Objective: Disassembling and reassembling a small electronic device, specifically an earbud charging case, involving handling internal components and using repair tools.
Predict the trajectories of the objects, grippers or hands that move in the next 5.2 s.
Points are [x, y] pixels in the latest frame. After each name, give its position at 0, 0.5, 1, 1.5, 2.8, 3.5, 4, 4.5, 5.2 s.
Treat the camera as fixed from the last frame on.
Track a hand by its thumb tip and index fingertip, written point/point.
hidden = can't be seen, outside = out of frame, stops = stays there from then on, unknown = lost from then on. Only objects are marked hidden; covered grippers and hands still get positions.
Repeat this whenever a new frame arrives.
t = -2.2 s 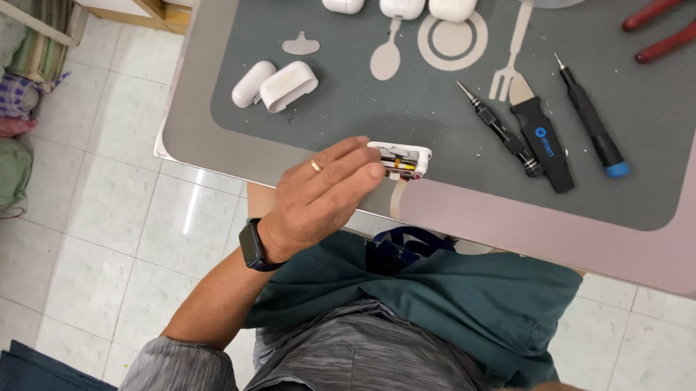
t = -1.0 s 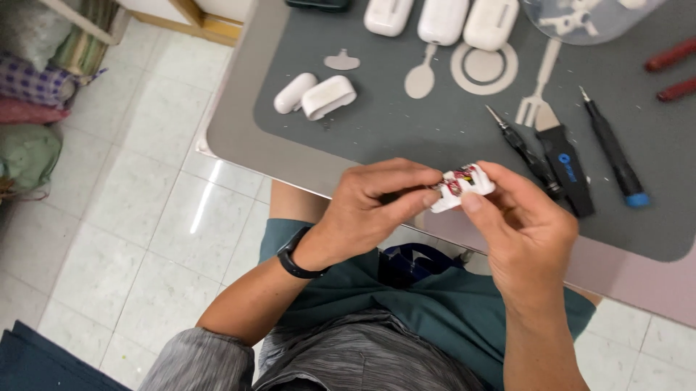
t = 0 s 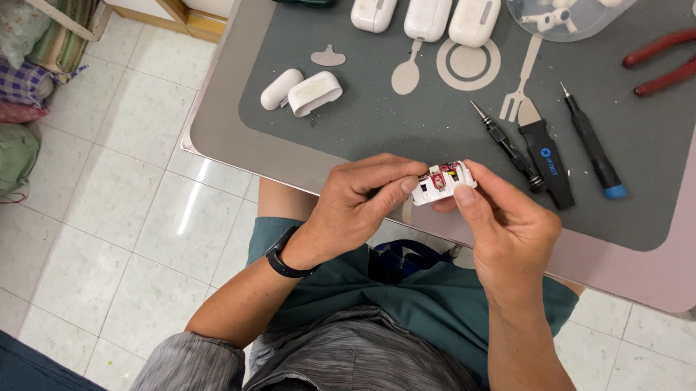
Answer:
white inner case assembly with red circuit board: [442, 182] [444, 187] [442, 185] [449, 183] [404, 148] stops
white charging case outer shell: [314, 93] [314, 93] [314, 93] [314, 93] [314, 93] [314, 93] [314, 93] [326, 102] [328, 122]
left hand: [411, 183]/[427, 168] [411, 190]/[428, 171] [408, 185]/[424, 167] [422, 195]/[430, 170] [593, 251]/[556, 264] [570, 239]/[574, 206] [424, 304]/[447, 296] [322, 104]/[327, 87] [354, 146]/[352, 112]
right hand: [458, 189]/[466, 162] [456, 193]/[473, 165] [453, 213]/[480, 170] [466, 188]/[475, 164] [570, 207]/[588, 177] [552, 180]/[602, 154] [567, 285]/[562, 266] [507, 369]/[513, 367] [430, 165]/[442, 140]

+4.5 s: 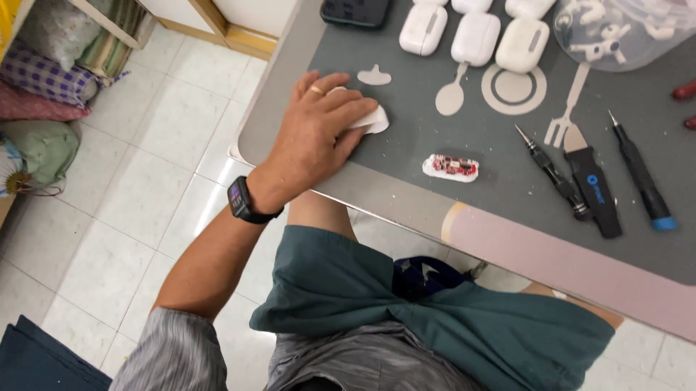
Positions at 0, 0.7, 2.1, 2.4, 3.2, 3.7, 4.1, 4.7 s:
white inner case assembly with red circuit board: [451, 167] [451, 167] [448, 168] [447, 167] [486, 154] stops
white charging case outer shell: [368, 118] [372, 139] [363, 145] stops
white oval charging case lid: [335, 93] [335, 93] [335, 93] [321, 100] [410, 149] [460, 145] [468, 143] [462, 146]
left hand: [365, 120]/[372, 104] [399, 164]/[397, 130] [326, 131]/[327, 122] [320, 114]/[329, 80] [421, 168]/[413, 144] [464, 150]/[459, 159] [477, 158]/[475, 153] [469, 161]/[472, 140]
right hand: outside [472, 185]/[487, 162] [457, 175]/[462, 166] [457, 173]/[462, 158] [481, 167]/[489, 142] [495, 161]/[497, 141] [487, 168]/[496, 143] [483, 170]/[494, 147]

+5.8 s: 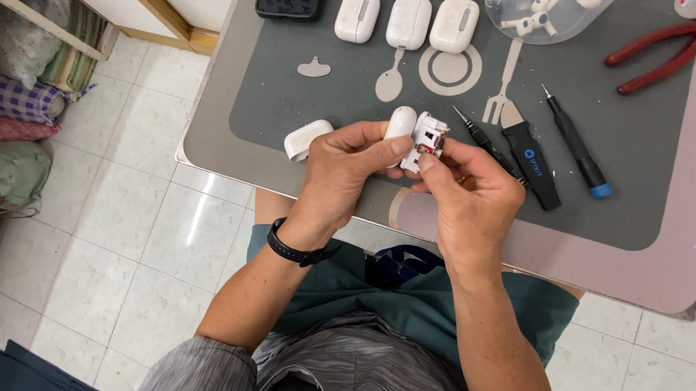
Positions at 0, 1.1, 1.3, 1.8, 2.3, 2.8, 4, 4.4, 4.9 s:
white inner case assembly with red circuit board: [425, 143] [420, 153] [417, 156] [419, 158] [420, 154] [421, 151] [420, 155] [414, 156] [261, 151]
white oval charging case lid: [399, 130] [394, 143] [396, 148] [400, 150] [401, 147] [390, 141] [402, 148] [396, 150] [237, 147]
left hand: [405, 142]/[410, 134] [396, 160]/[397, 117] [388, 158]/[407, 125] [393, 162]/[400, 127] [396, 157]/[405, 130] [394, 155]/[392, 128] [402, 161]/[411, 139] [396, 162]/[405, 143] [259, 165]/[254, 132]
right hand: [425, 155]/[432, 136] [420, 165]/[428, 145] [418, 169]/[423, 143] [421, 170]/[425, 142] [420, 168]/[426, 141] [417, 166]/[423, 144] [411, 170]/[420, 150] [410, 173]/[417, 150] [383, 173]/[385, 145]

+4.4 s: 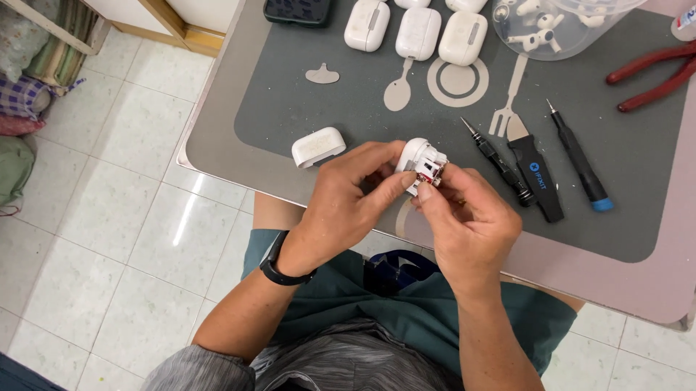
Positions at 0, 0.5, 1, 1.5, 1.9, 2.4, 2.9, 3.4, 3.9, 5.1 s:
white inner case assembly with red circuit board: [427, 168] [273, 159] [231, 161] [259, 151] [252, 143] [274, 133] [305, 156] hidden hidden hidden
white charging case outer shell: [318, 147] [318, 147] [312, 148] [315, 158] [297, 148] [297, 160] [312, 170] [332, 172] [348, 206] [363, 184]
white oval charging case lid: [410, 162] [250, 154] [212, 160] [240, 150] [232, 144] [254, 129] [280, 153] [319, 156] [347, 184] [363, 165]
left hand: [410, 174]/[420, 155] [271, 173]/[266, 139] [224, 175]/[199, 138] [252, 165]/[234, 133] [242, 158]/[219, 128] [269, 141]/[242, 106] [291, 171]/[279, 131] [344, 199]/[307, 138] [352, 227]/[340, 164] [367, 198]/[366, 149]
right hand: [422, 184]/[429, 162] [394, 184]/[397, 155] [336, 156]/[315, 138] [340, 177]/[318, 141] [304, 168]/[288, 137] [319, 142]/[307, 122] [330, 149]/[324, 129] [358, 149]/[358, 131] [368, 200]/[360, 173] [379, 172]/[378, 150]

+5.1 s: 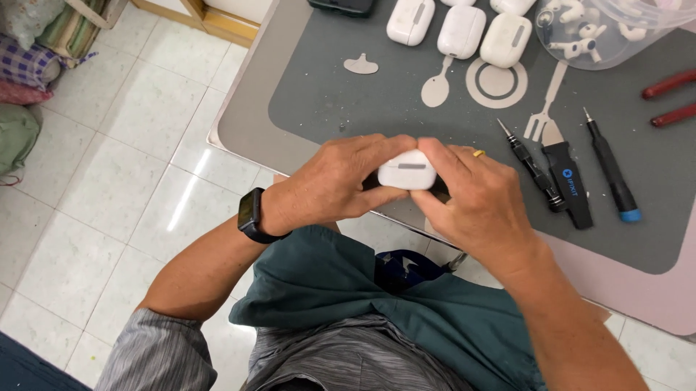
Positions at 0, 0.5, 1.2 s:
white charging case outer shell: [407, 177] [434, 173] [439, 172]
white oval charging case lid: [407, 159] [424, 159] [435, 157]
left hand: [408, 191]/[415, 141] [422, 185]/[442, 142] [438, 187]/[444, 149]
right hand: [418, 167]/[424, 144] [416, 186]/[412, 171] [447, 186]/[436, 157]

